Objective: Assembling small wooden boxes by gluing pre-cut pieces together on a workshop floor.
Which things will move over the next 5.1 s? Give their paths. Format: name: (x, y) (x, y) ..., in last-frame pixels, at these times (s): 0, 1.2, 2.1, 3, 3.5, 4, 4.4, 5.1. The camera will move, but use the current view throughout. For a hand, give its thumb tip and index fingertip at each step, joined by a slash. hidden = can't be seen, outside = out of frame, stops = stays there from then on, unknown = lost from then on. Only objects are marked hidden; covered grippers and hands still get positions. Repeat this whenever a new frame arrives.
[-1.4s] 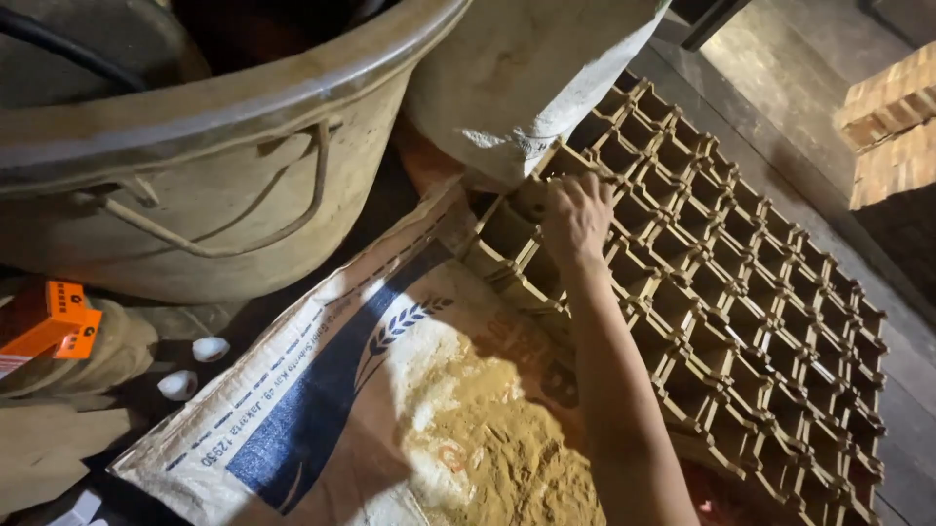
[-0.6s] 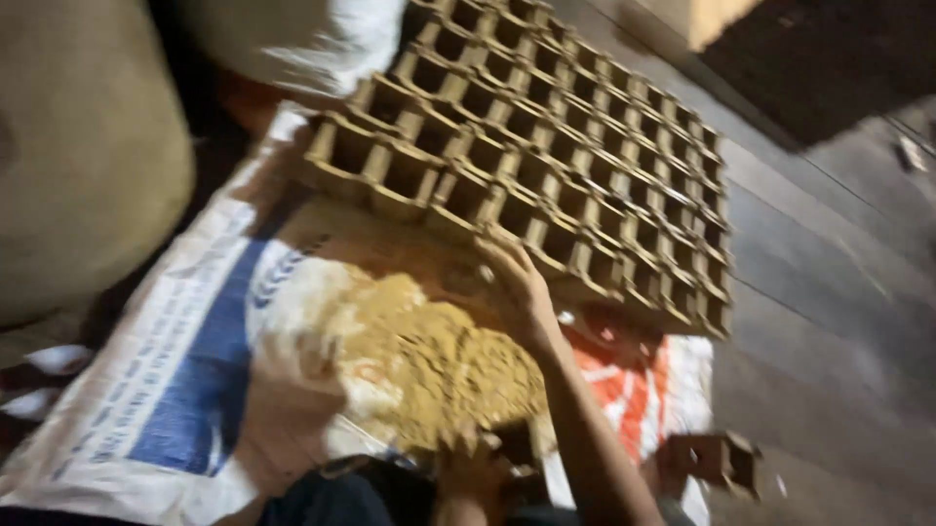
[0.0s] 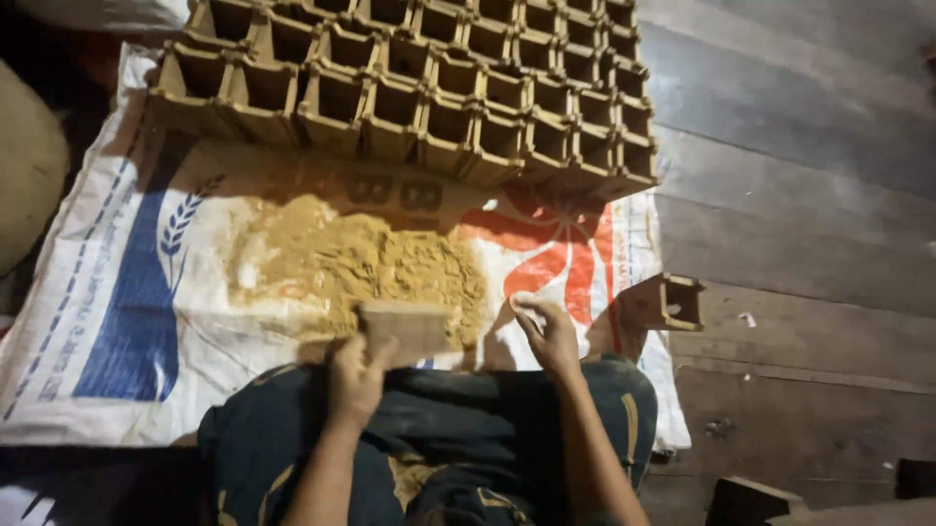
small grooved wooden box: (402, 332) (287, 308) (409, 333) (402, 335) (409, 338) (395, 331) (307, 322) (400, 333)
left hand: (401, 343)/(385, 354) (268, 330)/(269, 327) (388, 339)/(378, 361) (393, 348)/(377, 354) (401, 351)/(384, 358) (386, 340)/(372, 344) (297, 329)/(290, 334) (391, 343)/(384, 348)
right hand: (517, 312)/(520, 300) (397, 318)/(398, 286) (445, 324)/(454, 307) (456, 327)/(453, 308) (450, 319)/(456, 300) (453, 300)/(454, 287) (391, 316)/(395, 299) (434, 318)/(449, 298)

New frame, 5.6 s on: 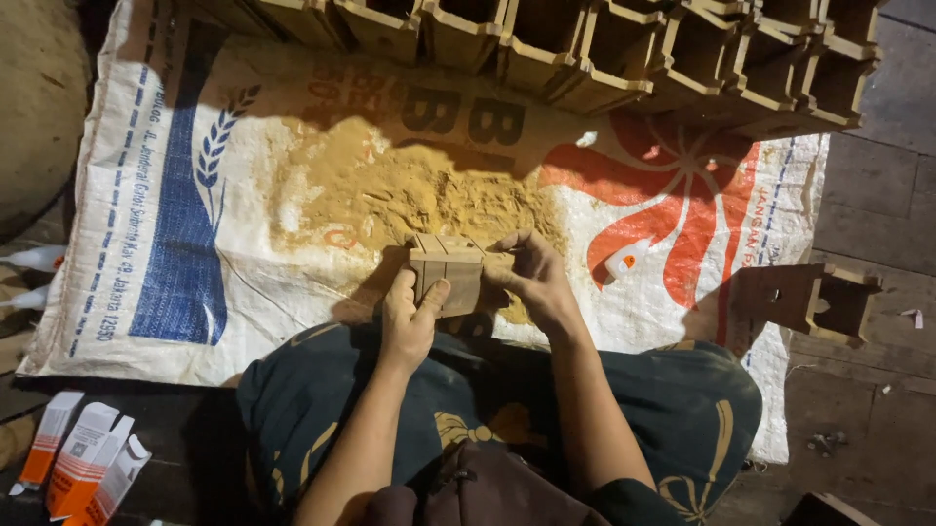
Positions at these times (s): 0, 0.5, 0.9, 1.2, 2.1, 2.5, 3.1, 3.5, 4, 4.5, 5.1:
small grooved wooden box: (448, 276) (454, 276) (370, 252) (434, 268) (453, 274) (453, 274) (453, 273) (450, 272) (348, 247) (444, 266) (447, 270)
left hand: (442, 284)/(435, 287) (435, 286)/(427, 294) (357, 260)/(354, 271) (413, 269)/(408, 278) (455, 288)/(438, 279) (452, 295)/(435, 290) (452, 291)/(437, 283) (452, 294)/(439, 283) (343, 271)/(330, 264) (444, 287)/(415, 250) (447, 299)/(437, 265)
right hand: (483, 271)/(502, 247) (496, 244)/(507, 231) (448, 265)/(456, 240) (498, 256)/(499, 253) (448, 304)/(458, 258) (445, 297)/(448, 253) (474, 280)/(470, 247) (455, 250)/(458, 232) (460, 254)/(452, 232) (518, 243)/(521, 248) (433, 298)/(429, 253)

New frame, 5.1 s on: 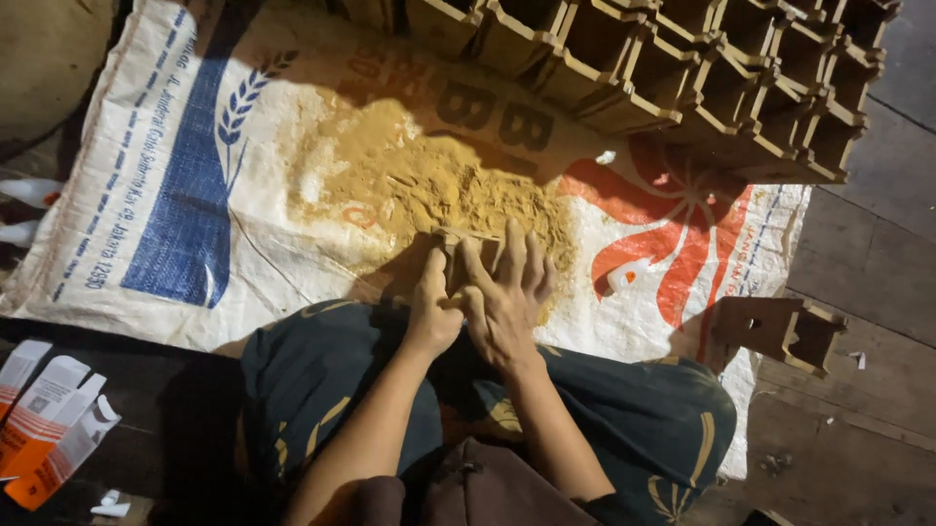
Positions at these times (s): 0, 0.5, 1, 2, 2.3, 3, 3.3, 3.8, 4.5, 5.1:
left hand: (466, 291)/(461, 257) (463, 301)/(458, 243) (476, 283)/(458, 243) (469, 278)/(443, 248) (478, 287)/(464, 251) (475, 285)/(467, 245) (474, 292)/(464, 257) (474, 293)/(468, 252) (482, 294)/(465, 256) (473, 287)/(455, 258)
right hand: (465, 287)/(463, 243) (462, 297)/(447, 252) (464, 294)/(448, 248) (532, 256)/(537, 265) (476, 244)/(478, 245) (454, 287)/(450, 242) (474, 293)/(462, 249) (455, 298)/(443, 253) (499, 297)/(493, 263) (522, 279)/(521, 275)

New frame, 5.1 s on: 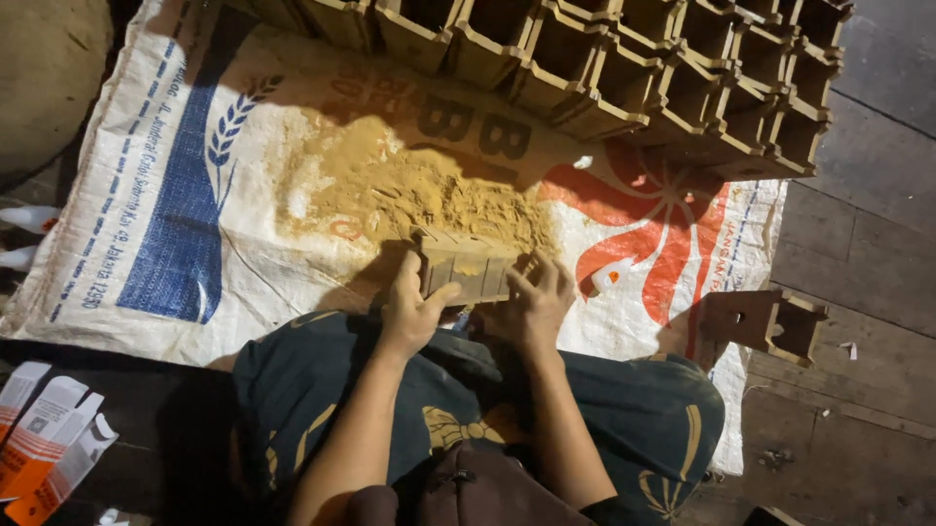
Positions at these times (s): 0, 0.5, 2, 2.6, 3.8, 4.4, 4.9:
right hand: (510, 280)/(508, 276) (524, 267)/(533, 267) (520, 260)/(523, 259) (480, 260)/(489, 248) (525, 277)/(525, 267) (502, 276)/(505, 269) (510, 274)/(527, 260)

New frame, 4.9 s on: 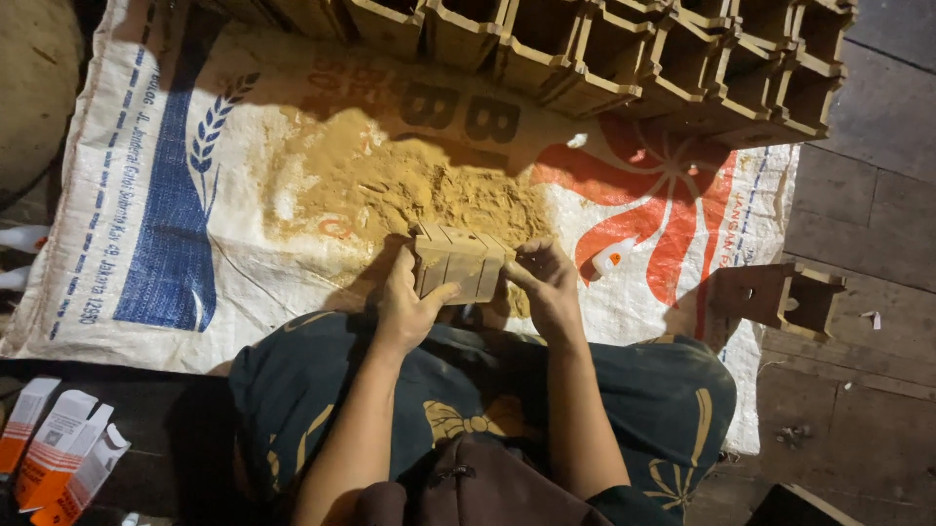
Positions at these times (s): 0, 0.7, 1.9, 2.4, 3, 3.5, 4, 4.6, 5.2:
small grooved wooden box: (458, 264) (460, 266) (459, 266) (420, 249) (460, 267) stops
left hand: (455, 292)/(430, 249) (456, 290)/(427, 252) (455, 288)/(424, 245) (434, 267)/(394, 236) (461, 292)/(427, 241) (457, 292)/(421, 247) (460, 287)/(422, 244) (455, 295)/(421, 251) (454, 294)/(421, 250)
right hand: (504, 266)/(521, 251) (507, 264)/(525, 240) (522, 232)/(524, 229) (481, 285)/(488, 266) (508, 261)/(518, 255) (507, 261)/(521, 246) (503, 298)/(509, 285) (493, 267)/(513, 252) (493, 275)/(516, 243)

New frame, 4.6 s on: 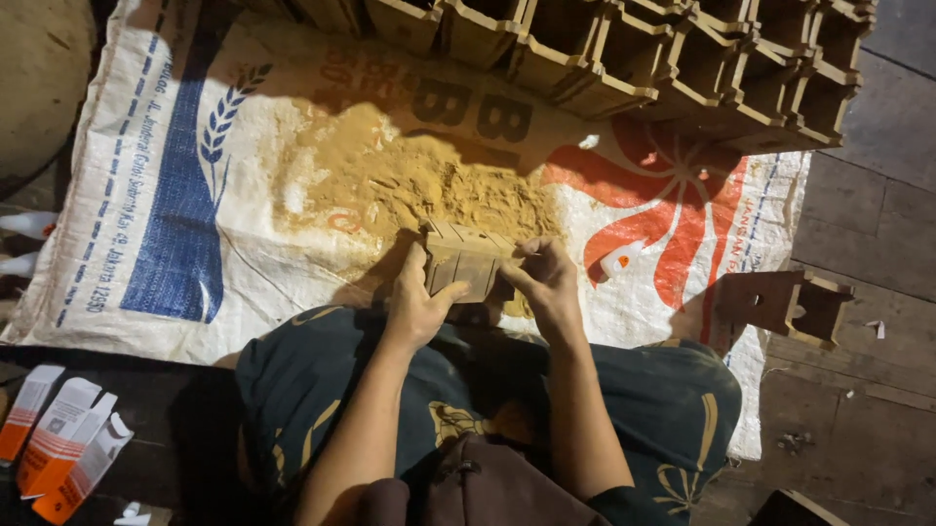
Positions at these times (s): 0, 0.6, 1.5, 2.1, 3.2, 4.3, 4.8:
small grooved wooden box: (465, 263) (467, 264) (415, 240) (460, 260) (471, 261) (470, 262) (480, 266)
left hand: (462, 291)/(429, 246) (461, 290)/(429, 245) (396, 241)/(382, 239) (462, 277)/(431, 239) (472, 284)/(450, 253) (469, 290)/(442, 258) (468, 289)/(443, 256)
right hand: (502, 264)/(522, 249) (502, 272)/(525, 240) (504, 285)/(516, 265) (509, 284)/(515, 285) (469, 284)/(477, 255) (502, 234)/(503, 229) (545, 272)/(537, 274)

